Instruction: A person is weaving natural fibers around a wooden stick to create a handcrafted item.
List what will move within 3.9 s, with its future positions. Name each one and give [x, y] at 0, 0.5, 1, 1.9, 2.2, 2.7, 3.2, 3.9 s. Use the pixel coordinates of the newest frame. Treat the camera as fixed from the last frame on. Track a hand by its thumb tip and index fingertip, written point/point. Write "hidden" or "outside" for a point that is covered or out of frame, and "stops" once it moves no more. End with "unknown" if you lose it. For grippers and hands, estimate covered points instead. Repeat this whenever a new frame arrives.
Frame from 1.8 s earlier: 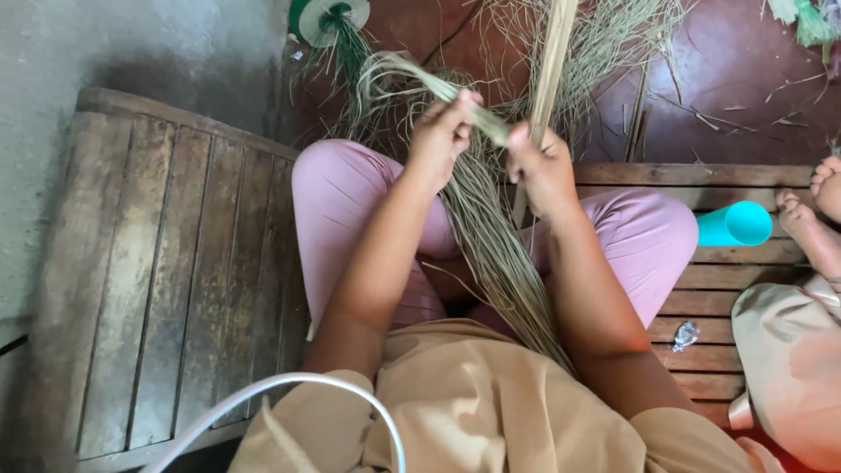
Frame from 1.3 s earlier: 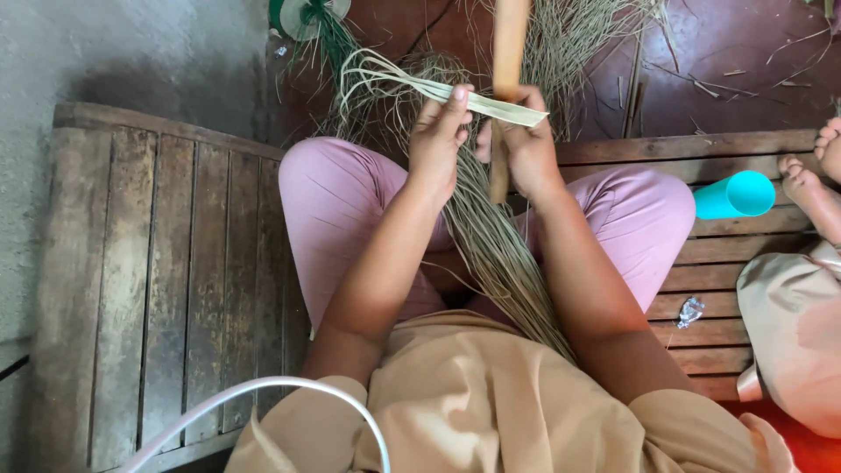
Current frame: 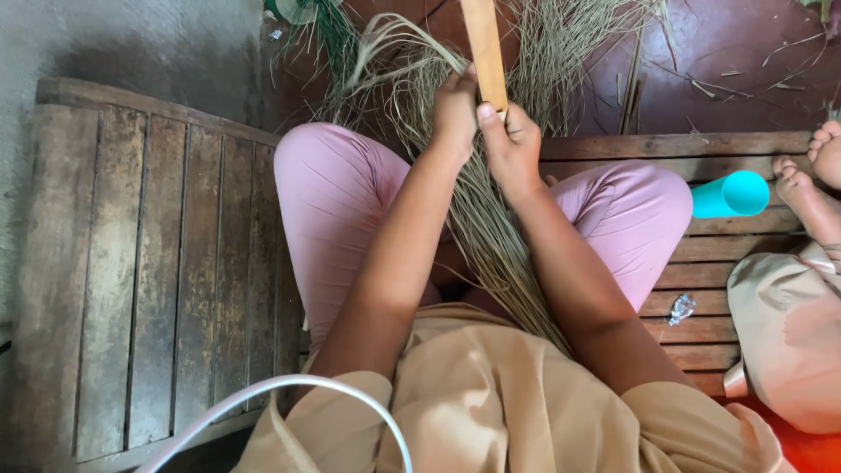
flat wooden stick: [490, 79] [525, 69] [492, 73] [498, 77] [468, 86] [488, 76] [439, 102] [462, 88]
pale split leaf strip: [440, 55] [428, 61] [447, 65] [442, 79] [437, 63] [433, 85] [472, 136] [431, 66]
left hand: [472, 69]/[487, 79] [431, 51]/[453, 52] [483, 94]/[502, 88] [463, 77]/[490, 83] [469, 103]/[478, 94] [440, 80]/[474, 74] [431, 87]/[443, 86] [461, 109]/[471, 105]
right hand: [486, 108]/[495, 132] [496, 93]/[514, 108] [481, 103]/[482, 101] [484, 99]/[480, 104] [465, 117]/[464, 111] [448, 144]/[470, 105] [457, 139]/[459, 133] [468, 126]/[466, 143]

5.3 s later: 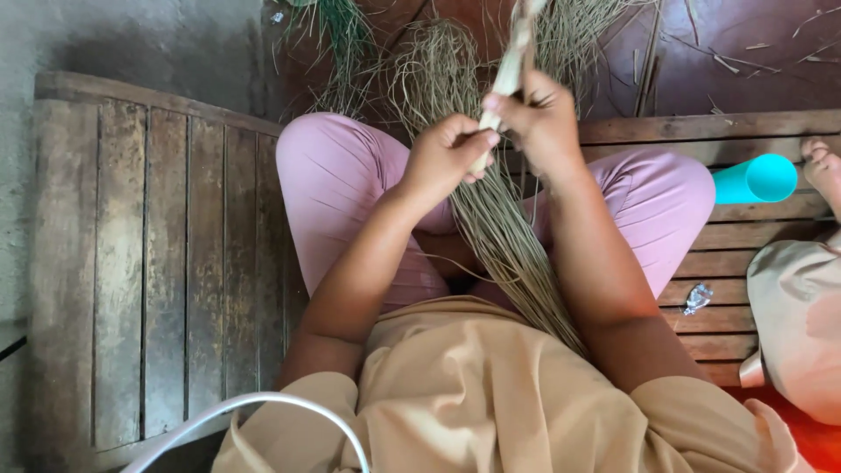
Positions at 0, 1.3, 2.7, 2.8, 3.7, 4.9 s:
flat wooden stick: [528, 66] [567, 65] [516, 84] [519, 85] [521, 71] [632, 56]
pale split leaf strip: [507, 72] [546, 55] [489, 64] [492, 61] [496, 56] [354, 54]
left hand: [493, 141]/[491, 145] [500, 134]/[497, 145] [477, 115]/[481, 84] [476, 116]/[480, 81] [483, 121]/[485, 87] [378, 114]/[379, 72]
right hand: [486, 98]/[499, 104] [527, 61]/[543, 73] [481, 92]/[495, 94] [481, 93]/[494, 88] [486, 98]/[498, 95] [618, 34]/[605, 20]

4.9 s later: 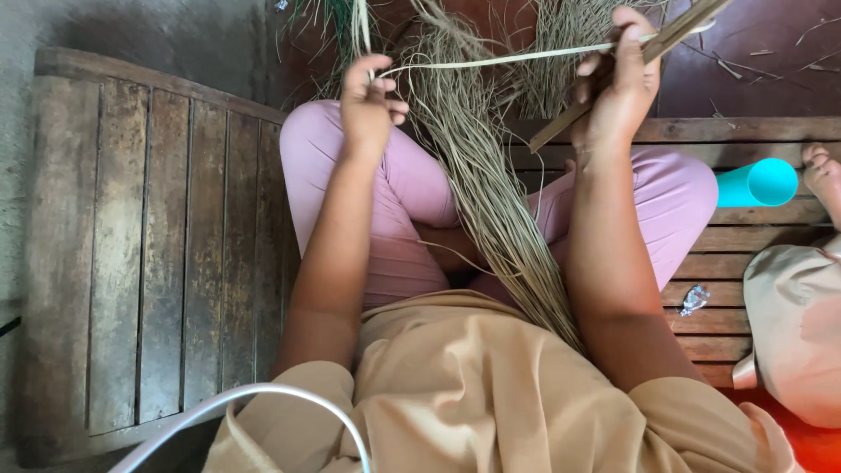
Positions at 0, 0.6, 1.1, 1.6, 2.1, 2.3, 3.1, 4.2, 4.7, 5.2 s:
flat wooden stick: [647, 53] [484, 67] [496, 63] [519, 58] [479, 66] [479, 71] [504, 58] [491, 81] [481, 88] [484, 87]
pale split leaf strip: [365, 39] [373, 25] [507, 68] [527, 69] [502, 66] [458, 63] [523, 72] [417, 21] [335, 20] [445, 16]
left hand: [386, 103]/[389, 59] [368, 41]/[385, 32] [469, 84]/[464, 49] [496, 69]/[509, 37] [448, 34]/[465, 48] [397, 33]/[415, 36] [475, 64]/[494, 49] [341, 24]/[361, 12] [332, 10]/[356, 2] [375, 24]/[377, 9]
right hand: [634, 30]/[621, 15] [504, 110]/[501, 112] [491, 80]/[482, 104] [506, 74]/[486, 77] [478, 86]/[463, 90] [485, 104]/[493, 137] [495, 73]/[485, 84] [481, 127]/[498, 125] [476, 126]/[495, 127] [473, 122]/[496, 120]

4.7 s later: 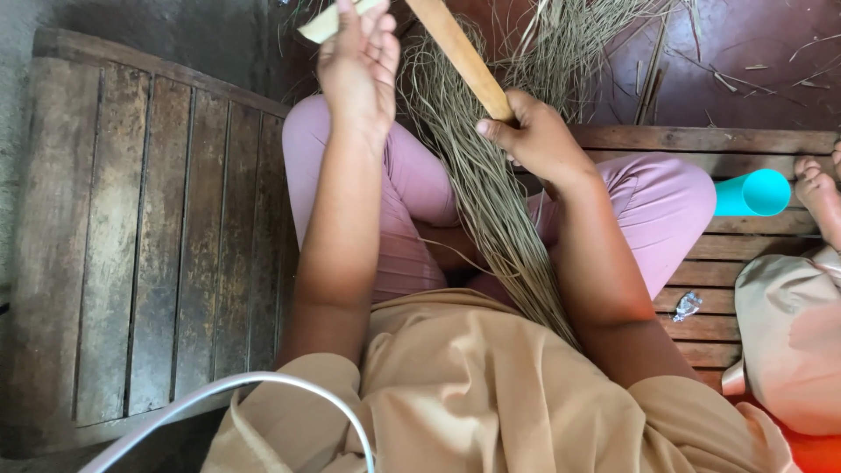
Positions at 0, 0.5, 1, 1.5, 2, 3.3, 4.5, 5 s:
flat wooden stick: [486, 89] [488, 88] [496, 66] [465, 81] [491, 71] [560, 43] [519, 123] [560, 47]
pale split leaf strip: [344, 16] [453, 18] [523, 75] [492, 53] [478, 75] [437, 64] [378, 35] [486, 130]
left hand: [342, 6]/outside [383, 22]/[386, 7] [478, 68]/[489, 84] [409, 33]/[416, 34] [426, 65]/[438, 69] [354, 58]/[358, 53] [320, 41]/[318, 38] [476, 128]/[477, 120]
right hand: [479, 127]/[498, 128] [476, 122]/[499, 121] [484, 85]/[480, 103] [468, 118]/[470, 138] [453, 115]/[474, 110] [547, 45]/[542, 83] [545, 137]/[521, 147] [548, 74]/[529, 75]

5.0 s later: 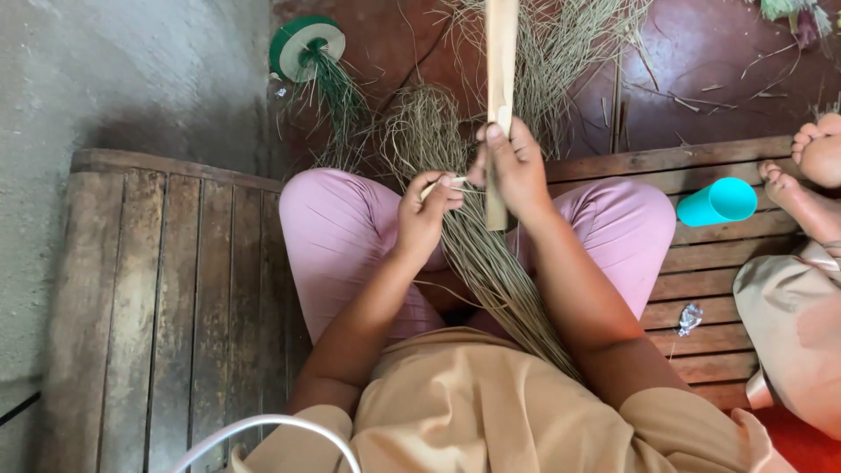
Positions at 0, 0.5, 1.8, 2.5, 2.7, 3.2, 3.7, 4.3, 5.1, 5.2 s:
flat wooden stick: [499, 108] [409, 150] [464, 124] [396, 170] [414, 155] [481, 118] [386, 168] [460, 127] [439, 126] [471, 103]
pale split leaf strip: [453, 181] [508, 155] [449, 199] [496, 170] [442, 213] [446, 218] [495, 165] [436, 221] [442, 212] [447, 206]
left hand: [445, 180]/[446, 174] [435, 206]/[433, 198] [411, 244]/[414, 241] [431, 220]/[426, 221] [433, 226]/[430, 223] [396, 262]/[397, 264] [430, 223]/[429, 224] [381, 269]/[382, 272] [414, 253]/[413, 260] [403, 263]/[402, 269]
right hand: [494, 130]/[480, 132] [428, 170]/[442, 169] [458, 134]/[479, 138] [411, 194]/[431, 187] [420, 176]/[442, 175] [473, 127]/[489, 124] [408, 195]/[431, 193] [455, 139]/[473, 142] [442, 148]/[458, 151] [469, 128]/[488, 130]

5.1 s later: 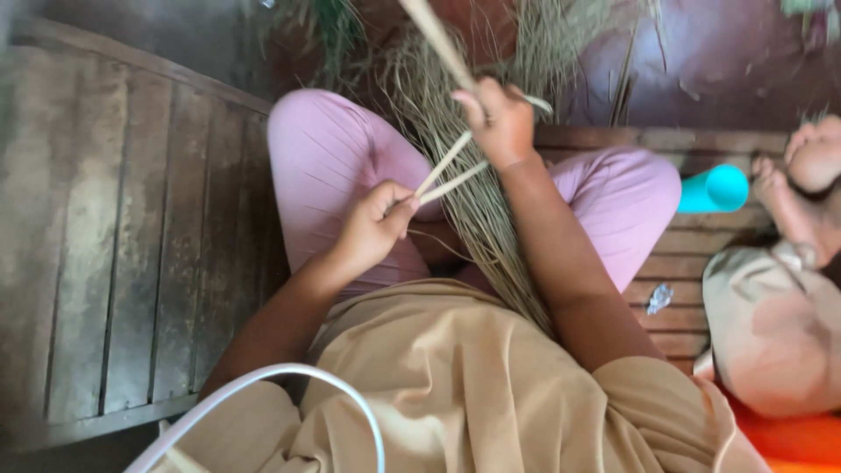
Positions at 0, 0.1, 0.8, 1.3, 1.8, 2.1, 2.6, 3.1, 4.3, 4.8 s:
flat wooden stick: [456, 68] [493, 48] [467, 65] [428, 100] [476, 77] [495, 68] [412, 114] [515, 58] [496, 69] [482, 69]
pale split leaf strip: [449, 164] [455, 159] [459, 158] [447, 186] [460, 154] [454, 149] [444, 196] [460, 149] stops
left hand: [416, 204]/[414, 211] [403, 213]/[401, 219] [444, 177]/[445, 165] [446, 163]/[438, 159] [431, 181]/[430, 185] [416, 184]/[414, 196] [436, 174]/[431, 176] [413, 196]/[412, 207] [423, 175]/[421, 186] [440, 179]/[439, 188]
right hand: [457, 94]/[472, 100] [487, 77]/[505, 82] [463, 103]/[474, 112] [435, 134]/[453, 135] [468, 103]/[488, 103] [483, 86]/[498, 97] [423, 142]/[440, 143] [503, 73]/[517, 84] [487, 87]/[493, 100] [469, 97]/[495, 98]

